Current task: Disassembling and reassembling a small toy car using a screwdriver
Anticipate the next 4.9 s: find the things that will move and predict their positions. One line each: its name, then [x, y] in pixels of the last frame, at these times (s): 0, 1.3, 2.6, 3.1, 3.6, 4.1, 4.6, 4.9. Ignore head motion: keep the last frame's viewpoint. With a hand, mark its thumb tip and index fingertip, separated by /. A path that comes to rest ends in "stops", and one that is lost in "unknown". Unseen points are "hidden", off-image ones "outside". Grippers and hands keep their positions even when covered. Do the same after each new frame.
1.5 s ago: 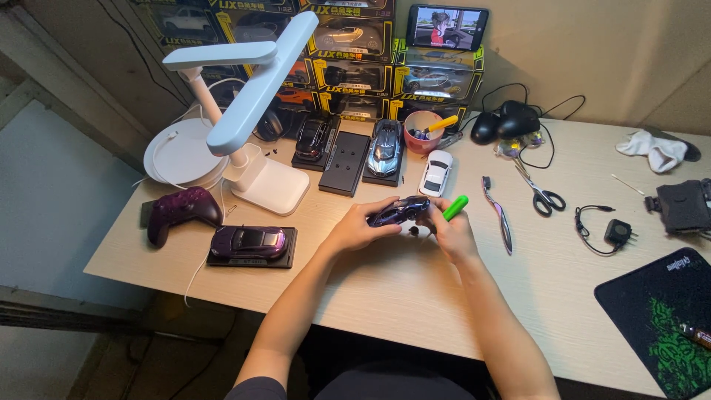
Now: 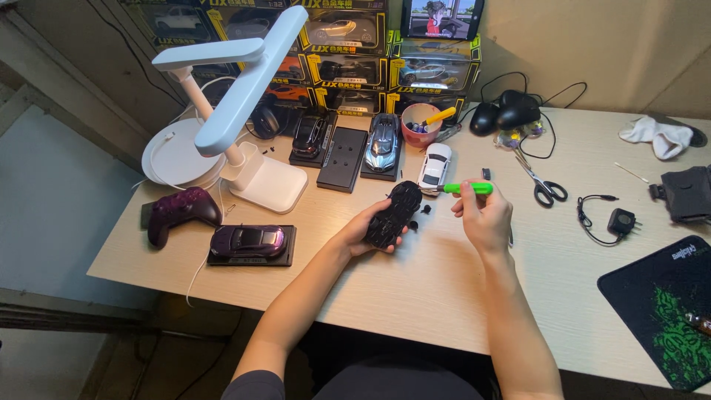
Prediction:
right hand: [466, 182]/[462, 188] [461, 192]/[474, 182] [477, 181]/[475, 183] [470, 182]/[469, 185] [467, 189]/[475, 175] [468, 188]/[472, 189] stops

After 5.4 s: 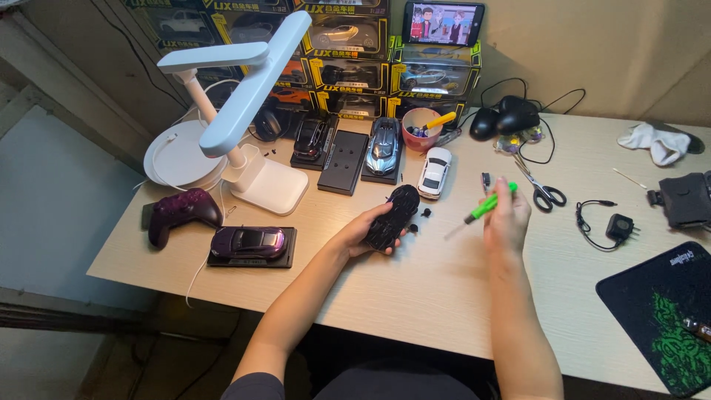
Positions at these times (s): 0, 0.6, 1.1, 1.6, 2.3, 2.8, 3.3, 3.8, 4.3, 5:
green-handled screwdriver: [480, 211] [445, 225] [449, 217] [462, 222] [462, 220] [467, 221] [468, 222] [467, 221] [440, 228] [503, 207]
blue toy car body: [392, 218] [406, 214] [405, 214] [384, 199] [385, 209] [379, 212] stops
black rectangular display base: [343, 162] [343, 162] [343, 162] [343, 162] [343, 162] [347, 161] [336, 148] [409, 203] [430, 215] [435, 219]
left hand: [393, 202]/[405, 225] [412, 229]/[410, 198] [411, 228]/[410, 200] [390, 214]/[381, 185] [393, 226]/[383, 194] [358, 191]/[336, 173] [331, 169]/[319, 167] [366, 204]/[396, 220] [393, 211]/[410, 229] [401, 216]/[421, 233]
right hand: [501, 178]/[498, 190] [431, 201]/[428, 203] [434, 202]/[430, 204] [454, 193]/[449, 197] [453, 193]/[451, 196] [458, 191]/[454, 195] [458, 192]/[454, 195] [446, 205]/[446, 210] [422, 225]/[419, 225] [480, 199]/[492, 193]

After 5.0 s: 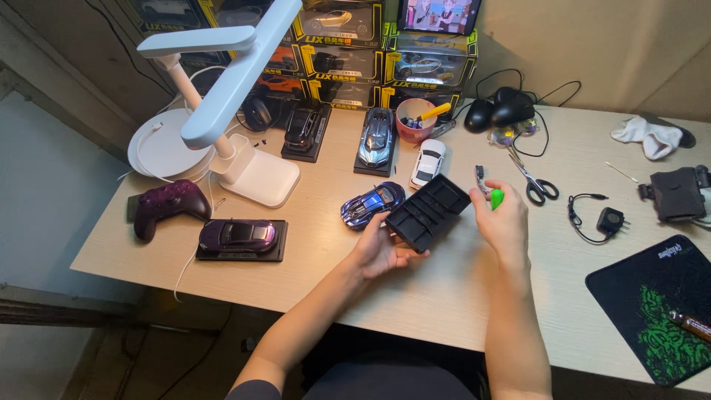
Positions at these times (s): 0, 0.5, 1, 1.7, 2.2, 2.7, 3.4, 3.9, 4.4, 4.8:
green-handled screwdriver: [497, 201] [514, 198] [504, 199] [483, 206] [479, 204] [480, 204] [462, 198] [445, 199] [437, 199] [436, 200]
blue toy car body: [371, 204] [371, 204] [371, 204] [375, 204] [374, 202] [357, 183] [323, 183] [332, 184] stops
black rectangular display base: [428, 212] [449, 218] [476, 189] stops
left hand: [394, 209]/[414, 226] [423, 230]/[440, 232] [464, 197]/[471, 218] [381, 225]/[360, 184] [376, 218]/[362, 187] [359, 200]/[340, 172] [329, 197]/[309, 173] [336, 200]/[315, 177] [375, 221]/[362, 195] [372, 221]/[359, 199]
right hand: [474, 192]/[486, 186] [496, 183]/[503, 178] [486, 179]/[492, 177] [521, 184]/[479, 195] [507, 182]/[474, 196] [504, 183]/[473, 196] [454, 196]/[452, 188] [438, 206]/[435, 199] [427, 221]/[430, 205] [427, 222]/[430, 203]

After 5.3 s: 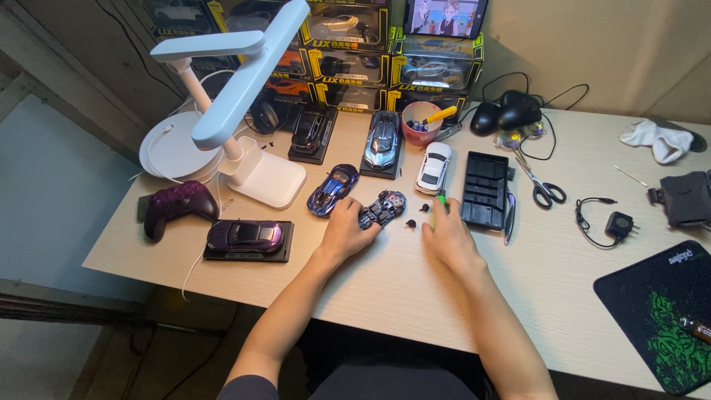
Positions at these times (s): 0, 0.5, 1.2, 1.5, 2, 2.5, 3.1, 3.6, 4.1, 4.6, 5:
black toy car chassis: [380, 211] [379, 215] [378, 220] [378, 220] [378, 220] [378, 220] [378, 220] [378, 220] [387, 217] [387, 214] [408, 219]
purple toothbrush: [511, 208] [511, 208] [511, 208] [511, 208] [511, 208] [511, 208] [509, 204] [525, 202] [534, 189] [488, 178] [463, 197]
left hand: [374, 225]/[362, 213] [374, 226]/[362, 215] [354, 204]/[342, 189] [356, 208]/[347, 189] [359, 210]/[348, 192] [361, 212]/[352, 194] [359, 207]/[355, 197] [377, 257]/[353, 221] [394, 249]/[360, 217] [390, 241]/[366, 216] [408, 248]/[387, 214]
right hand: [426, 227]/[435, 204] [424, 228]/[436, 204] [426, 226]/[439, 202] [425, 225]/[438, 201] [429, 222]/[440, 200] [477, 199]/[482, 195] [510, 211]/[517, 205] [520, 209]/[526, 206] [526, 201]/[532, 188] [476, 197]/[479, 177] [442, 195]/[438, 201]

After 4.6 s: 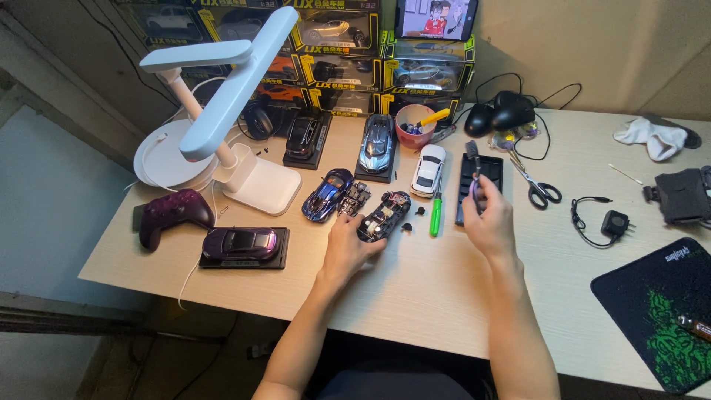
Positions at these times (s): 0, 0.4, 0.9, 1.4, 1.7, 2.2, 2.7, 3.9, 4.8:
black toy car chassis: [383, 217] [403, 222] [412, 219] [397, 220] [385, 205] stops
purple toothbrush: [477, 182] [451, 202] [455, 196] [444, 192] [453, 190] [408, 211] [406, 211] [407, 211] [406, 219]
left hand: [386, 244]/[362, 220] [404, 251]/[382, 218] [382, 200]/[397, 205] [374, 202]/[405, 203] [354, 193]/[386, 185] stops
right hand: [470, 199]/[474, 178] [436, 197]/[433, 203] [439, 196]/[440, 210] [441, 193]/[430, 199] [455, 196]/[463, 166] [423, 223]/[409, 202] [425, 224]/[409, 207] [422, 223]/[407, 206] [422, 228]/[406, 212]

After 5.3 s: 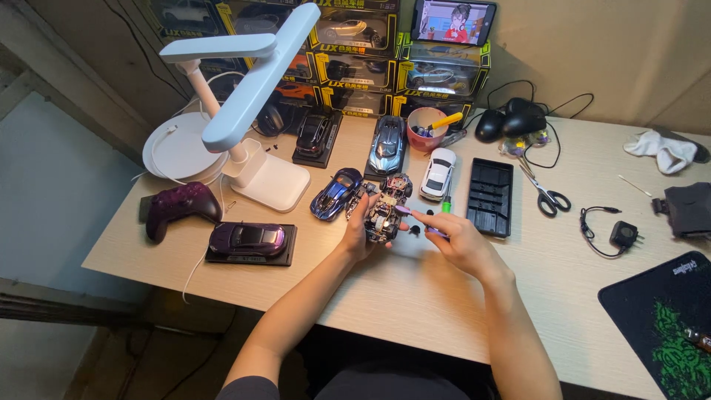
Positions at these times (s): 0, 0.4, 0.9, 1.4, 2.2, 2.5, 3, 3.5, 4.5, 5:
black toy car chassis: [388, 209] [386, 207] [385, 206] [388, 209] [398, 216] [399, 216] [400, 218] [399, 219] [405, 204] [402, 203]
left hand: [367, 192]/[391, 191] [364, 191]/[390, 190] [361, 190]/[385, 188] [366, 192]/[391, 189] [379, 197]/[402, 199] [375, 197]/[402, 204] [377, 196]/[403, 206] [376, 196]/[402, 205] [401, 230]/[401, 191] [403, 229]/[399, 192]

